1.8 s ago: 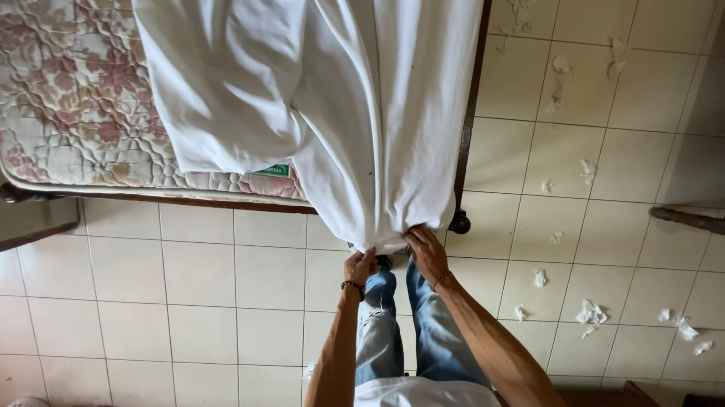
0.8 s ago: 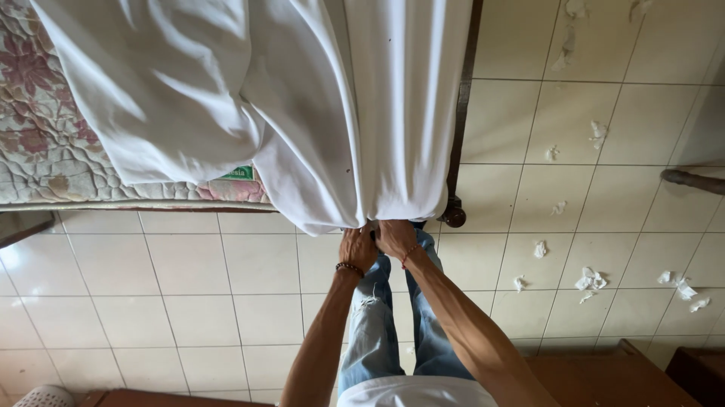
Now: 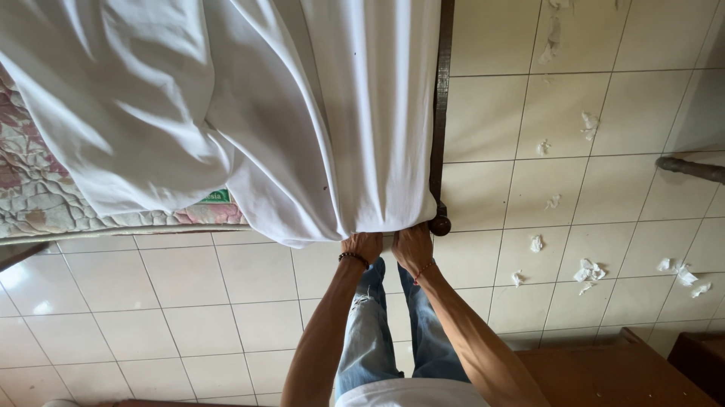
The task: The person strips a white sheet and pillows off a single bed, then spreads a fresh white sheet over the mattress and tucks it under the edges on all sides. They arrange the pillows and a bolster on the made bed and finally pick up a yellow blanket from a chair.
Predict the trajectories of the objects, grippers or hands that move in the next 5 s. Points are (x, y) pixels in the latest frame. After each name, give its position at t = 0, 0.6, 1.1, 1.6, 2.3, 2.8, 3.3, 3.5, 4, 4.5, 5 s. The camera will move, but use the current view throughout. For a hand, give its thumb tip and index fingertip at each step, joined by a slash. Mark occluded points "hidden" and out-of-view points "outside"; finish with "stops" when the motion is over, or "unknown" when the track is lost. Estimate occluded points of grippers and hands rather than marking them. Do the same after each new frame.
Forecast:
white bed sheet: (255, 102) (257, 106) (254, 109) (255, 113) (256, 103) (255, 95) (243, 37) (224, 10) outside outside outside
left hand: (378, 232)/(376, 236) (388, 215)/(371, 207) (382, 209)/(362, 192) (385, 213)/(371, 195) (386, 237)/(386, 233) (387, 225)/(380, 215) (363, 248)/(358, 233) (272, 249)/(264, 239) (155, 170)/(145, 175) (45, 230)/(36, 233) (78, 272)/(78, 254)
right hand: (397, 230)/(402, 225) (425, 198)/(425, 198) (426, 195)/(429, 181) (402, 250)/(400, 219) (414, 244)/(410, 234) (409, 210)/(416, 197) (419, 230)/(423, 215) (394, 241)/(398, 226) (230, 239)/(234, 222) (161, 273)/(166, 258) (114, 333)/(123, 314)

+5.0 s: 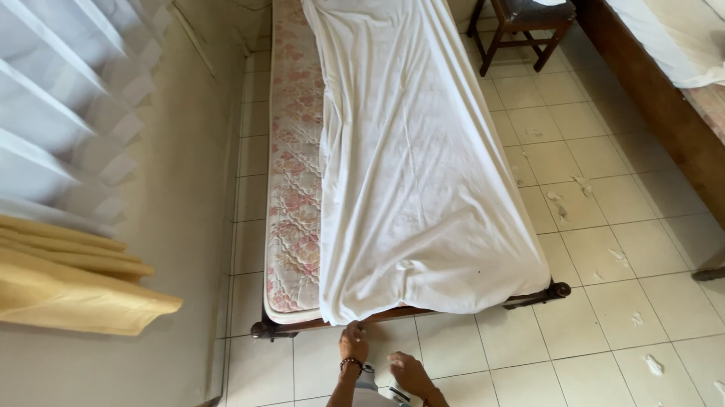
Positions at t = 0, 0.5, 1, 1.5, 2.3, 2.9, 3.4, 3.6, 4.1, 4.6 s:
left hand: (361, 329)/(358, 320) (280, 336)/(281, 327) (216, 276)/(222, 268) (215, 186)/(223, 187) (240, 84)/(246, 87) (251, 16)/(255, 20) outside outside outside outside
right hand: (391, 366)/(389, 358) (302, 328)/(304, 322) (230, 292)/(232, 288) (236, 207)/(237, 208) (246, 86)/(248, 90) (261, 24)/(262, 27) outside outside outside outside

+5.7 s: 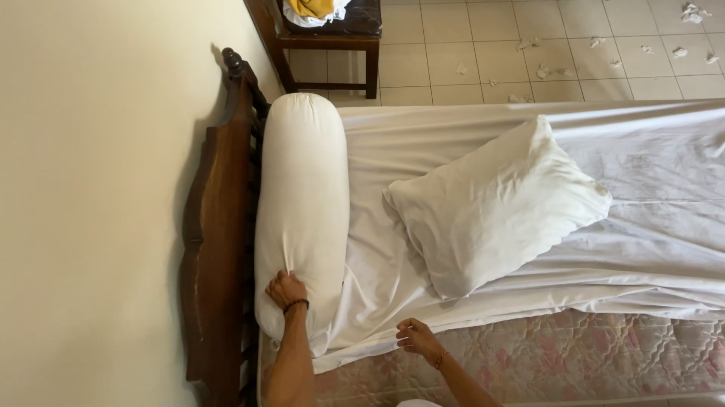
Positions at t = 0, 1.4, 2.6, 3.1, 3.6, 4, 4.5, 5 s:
white bed sheet: (544, 226) (544, 226) (429, 210) (398, 240) (382, 264) (369, 286) (377, 282) (373, 287)
white cylindrical bolster: (302, 220) (404, 226) (475, 259) stops
left hand: (292, 267)/(287, 272) (365, 278)/(366, 277) (320, 347)/(299, 345) (276, 374)/(274, 378) outside outside outside outside
right hand: (400, 325)/(398, 328) (448, 296)/(453, 277) (413, 336)/(419, 313) (378, 378)/(374, 370) outside outside outside outside

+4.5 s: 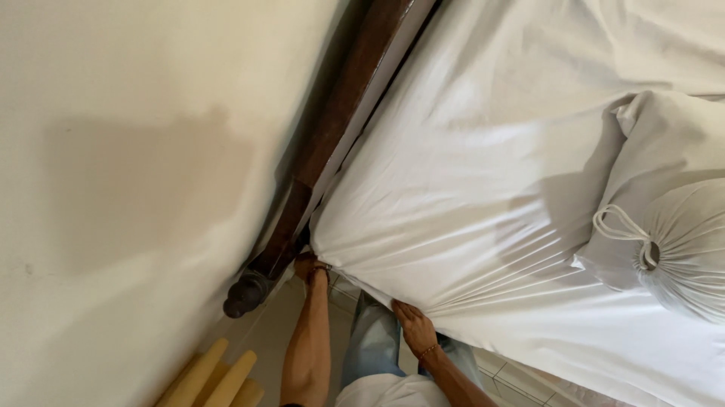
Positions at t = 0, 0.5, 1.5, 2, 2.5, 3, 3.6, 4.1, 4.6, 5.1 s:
white bed sheet: (532, 192) (512, 190) (518, 235) (543, 282) (537, 271) (532, 262) (603, 332) (694, 370) (652, 371) (628, 341)
left hand: (311, 245)/(303, 246) (321, 251)/(314, 238) (367, 274)/(367, 273) (410, 321)/(414, 308) (428, 307)/(431, 300) (433, 306)/(431, 291) (484, 371)/(484, 358) (546, 402)/(551, 400) (518, 390)/(526, 386) (518, 358)/(518, 356)
right hand: (407, 317)/(394, 300) (402, 307)/(397, 287) (399, 299)/(404, 293) (487, 357)/(492, 340) (484, 364)/(478, 362) (472, 340)/(470, 322) (510, 393)/(500, 378) (617, 395)/(612, 389) outside outside/(570, 401)

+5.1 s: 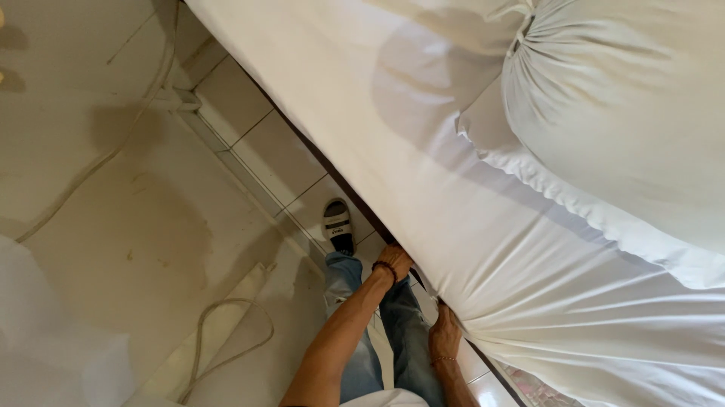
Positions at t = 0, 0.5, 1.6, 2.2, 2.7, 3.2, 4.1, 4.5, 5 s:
white bed sheet: (521, 220) (518, 217) (608, 186) stops
white rectangular pillow: (555, 187) (555, 187) (555, 187) (555, 187) (555, 187) (555, 187) (584, 153) (623, 124) outside
white cylindrical bolster: (629, 119) (629, 119) (629, 119) (701, 141) (646, 188) (589, 312) (598, 328) stops
left hand: (405, 258)/(406, 258) (422, 242)/(424, 238) (427, 280)/(414, 255) (608, 57)/outside (608, 114)/(584, 53) (535, 280)/(525, 233) (709, 67)/outside outside outside
right hand: (443, 318)/(441, 297) (436, 310)/(440, 295) (438, 304)/(441, 288) (636, 222)/(606, 204) (705, 252)/(698, 246) (604, 366)/(595, 352) (627, 209)/(587, 195) (642, 102)/(627, 103) outside

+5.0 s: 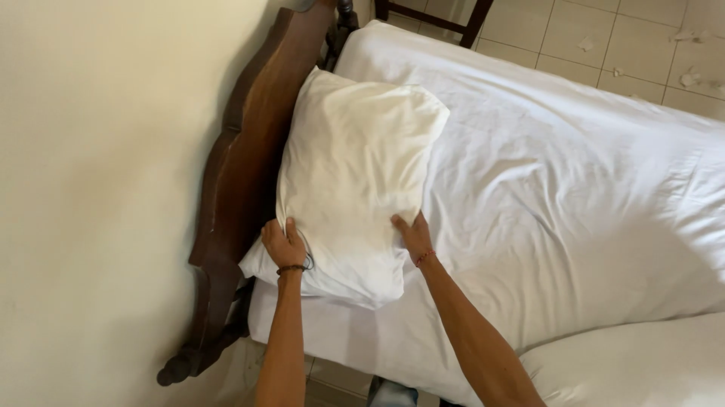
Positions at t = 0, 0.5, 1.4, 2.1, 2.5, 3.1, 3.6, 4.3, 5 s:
white bed sheet: (544, 226) (544, 226) (544, 226) (544, 226) (544, 226) (544, 226) (544, 226) (579, 250) (598, 260)
white rectangular pillow: (351, 187) (375, 203) (375, 203) (375, 203) (375, 203) (375, 203) (375, 203) (375, 203) hidden
white cylindrical bolster: (640, 367) (640, 367) (647, 382) (467, 278) (328, 182) (321, 182) (333, 210) (333, 210) hidden
left hand: (290, 219)/(286, 226) (374, 274)/(362, 260) (638, 383)/(601, 350) (427, 328)/(401, 318) (278, 241)/(245, 224) (333, 256)/(296, 239) (534, 398)/(513, 378) outside outside
right hand: (394, 218)/(399, 208) (534, 313)/(539, 301) (679, 404)/outside (517, 303)/(518, 283) (367, 212)/(377, 206) (437, 325)/(437, 310) outside outside/(659, 398) outside

